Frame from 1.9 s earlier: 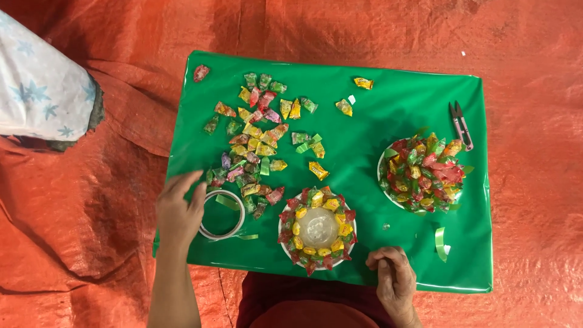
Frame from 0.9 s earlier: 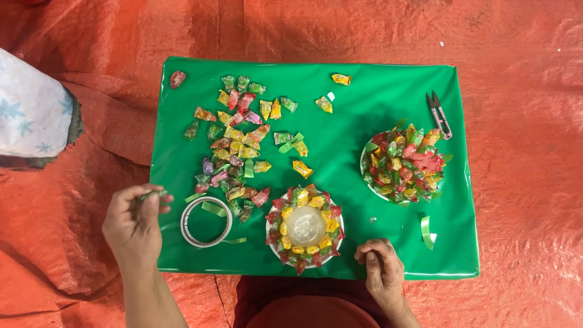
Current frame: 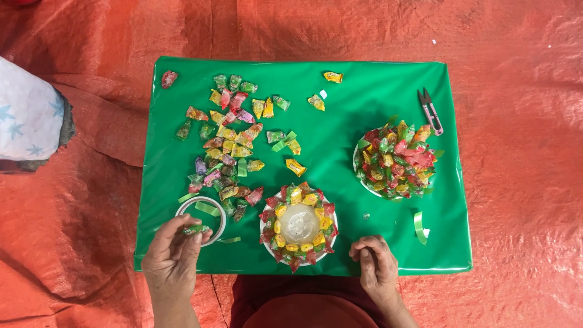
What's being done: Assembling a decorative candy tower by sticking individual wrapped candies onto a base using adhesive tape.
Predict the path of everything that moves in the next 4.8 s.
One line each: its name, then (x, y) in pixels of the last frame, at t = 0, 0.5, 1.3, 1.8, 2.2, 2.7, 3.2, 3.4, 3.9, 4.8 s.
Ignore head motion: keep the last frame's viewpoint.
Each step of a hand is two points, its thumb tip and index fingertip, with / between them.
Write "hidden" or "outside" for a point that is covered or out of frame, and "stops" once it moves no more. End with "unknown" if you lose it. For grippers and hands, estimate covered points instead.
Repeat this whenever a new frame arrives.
green wrapped candy: (196, 230) (199, 235) (300, 260) (334, 302) (358, 226) (277, 170) stops
red wrapped candy: (240, 97) (240, 97) (240, 97) (240, 97) (240, 97) (240, 97) (240, 97) (240, 97) (256, 104) (236, 111)
red wrapped candy: (235, 105) (235, 105) (235, 105) (235, 105) (235, 105) (235, 105) hidden hidden hidden (246, 121)
left hand: (201, 238)/(188, 219) (203, 244)/(187, 225) (300, 269)/(292, 236) (306, 313)/(308, 279) (225, 253)/(215, 239) (237, 143)/(245, 135) (250, 105)/(247, 99) (248, 102)/(243, 106) (252, 110)/(256, 104) (247, 137)/(247, 130)
right hand: (362, 249)/(359, 242) (361, 249)/(358, 242) (360, 263)/(353, 252) (338, 305)/(338, 295) (365, 230)/(363, 214) (282, 153)/(268, 140) (356, 233)/(347, 216) (357, 240)/(347, 223) (353, 249)/(343, 234) (358, 249)/(350, 235)

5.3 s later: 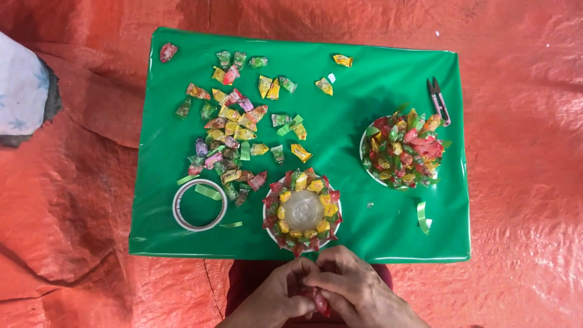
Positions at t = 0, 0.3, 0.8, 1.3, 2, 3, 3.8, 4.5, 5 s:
red wrapped candy: (321, 302) (323, 298) (318, 268) (302, 193) (298, 186) (298, 187) (300, 189) (299, 194) (298, 196)
left hand: (309, 304)/(316, 283) (314, 295)/(317, 278) (314, 276)/(317, 270) (296, 199)/(292, 187) (290, 190)/(288, 187) (292, 195)/(286, 186) (289, 194)/(283, 186) (288, 194)/(283, 188) (281, 199)/(278, 187)
right hand: (322, 292)/(307, 282) (325, 302)/(322, 290) (330, 269)/(329, 265) (309, 182)/(308, 184) (298, 179)/(302, 177) (296, 174)/(288, 168) (298, 182)/(296, 180) (293, 184)/(299, 183) (300, 188)/(299, 184)

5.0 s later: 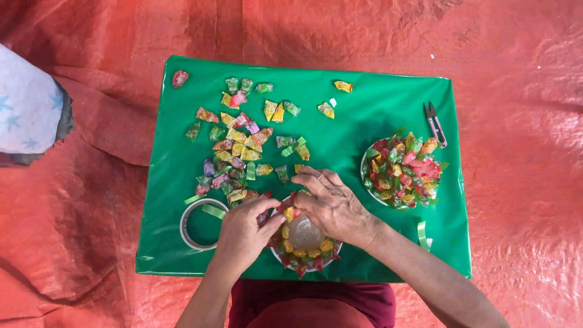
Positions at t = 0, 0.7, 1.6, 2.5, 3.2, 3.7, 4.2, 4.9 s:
red wrapped candy: (296, 212) (296, 211) (296, 211) (301, 203) (307, 196) stops
red wrapped candy: hidden hidden hidden hidden (282, 216) (326, 245) (347, 251) (320, 197)
left hand: (282, 217)/(279, 205) (257, 249)/(254, 237) (264, 230)/(262, 216) (303, 199)/(299, 198) (279, 202)/(297, 185) (331, 261)/(324, 219) (317, 274)/(315, 236) (258, 254)/(259, 233)
right hand: (301, 207)/(300, 203) (356, 246)/(360, 219) (355, 243)/(363, 217) (354, 246)/(359, 229) (360, 248)/(361, 233) (337, 272)/(342, 258) (358, 258)/(358, 256) (329, 197)/(330, 194)

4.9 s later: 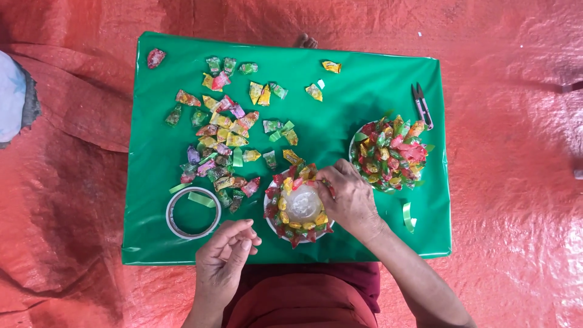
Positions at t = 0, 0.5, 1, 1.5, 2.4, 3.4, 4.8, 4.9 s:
red wrapped candy: (220, 81) (220, 81) (220, 81) (228, 77) (321, 269) hidden hidden (292, 196)
left hand: (250, 244)/(250, 224) (243, 240)/(243, 222) (207, 179)/(208, 167) (224, 81)/(217, 74) (320, 287)/(330, 249) (292, 207)/(284, 193) (283, 199)/(275, 186) (282, 199)/(274, 185)
right hand: (320, 184)/(321, 181) (319, 183)/(316, 171) (329, 198)/(322, 194) (379, 245)/(375, 238) (321, 277)/(316, 276) (297, 182)/(309, 196) (288, 181)/(297, 188) (291, 172)/(302, 184)

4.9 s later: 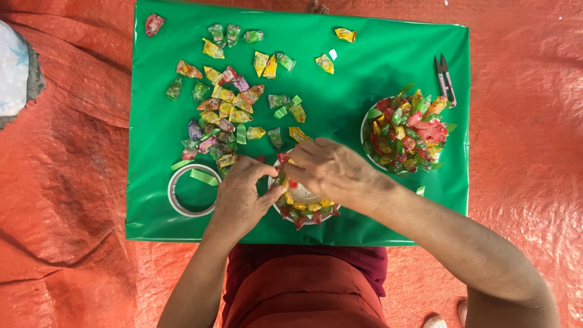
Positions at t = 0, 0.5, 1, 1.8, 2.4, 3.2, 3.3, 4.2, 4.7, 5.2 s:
red wrapped candy: (292, 184) (290, 180) (288, 177) (293, 181) (286, 178) (284, 176) (286, 177) (284, 174) (340, 258) (432, 238)
left hand: (284, 185)/(276, 171) (291, 179)/(283, 180) (285, 179)/(278, 175) (264, 171)/(261, 170) (285, 177)/(276, 177) (270, 164)/(268, 170) (256, 160)/(255, 163) (285, 180)/(278, 181) (327, 266)/(324, 260) (277, 137)/(269, 130)
right hand: (293, 157)/(304, 171) (308, 160)/(323, 179) (309, 166)/(318, 180) (341, 174)/(342, 182) (341, 185)/(338, 191) (347, 183)/(341, 189) (363, 187)/(355, 189) (366, 201)/(354, 198) (343, 245)/(338, 242) (448, 236)/(439, 221)

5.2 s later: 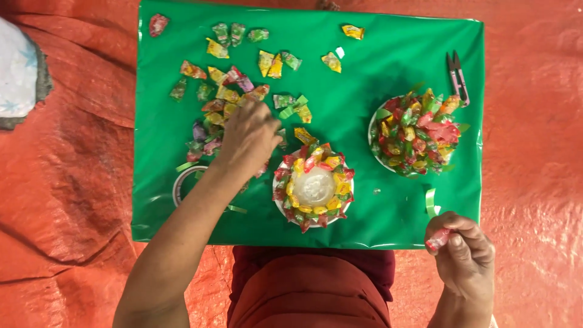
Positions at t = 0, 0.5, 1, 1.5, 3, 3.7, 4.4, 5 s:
green wrapped candy: (281, 138) (263, 128) (261, 168) (282, 173) (287, 174) (286, 174) (282, 173) hidden
red wrapped candy: (438, 241) (448, 240) (435, 239) (436, 242) (426, 240) (411, 240) hidden hidden
left hand: (279, 136)/(272, 129) (256, 130)/(254, 127) (259, 177)/(272, 152) (281, 179)/(276, 172) (284, 182)/(281, 178) (282, 183)/(277, 172) (277, 179)/(281, 159) (276, 181)/(278, 156)
right hand: (454, 239)/(445, 223) (464, 241)/(461, 224) (451, 237)/(448, 222) (451, 241)/(446, 229) (440, 239)/(435, 228) (421, 241)/(415, 230) (291, 161)/(280, 164) (291, 163)/(287, 173)

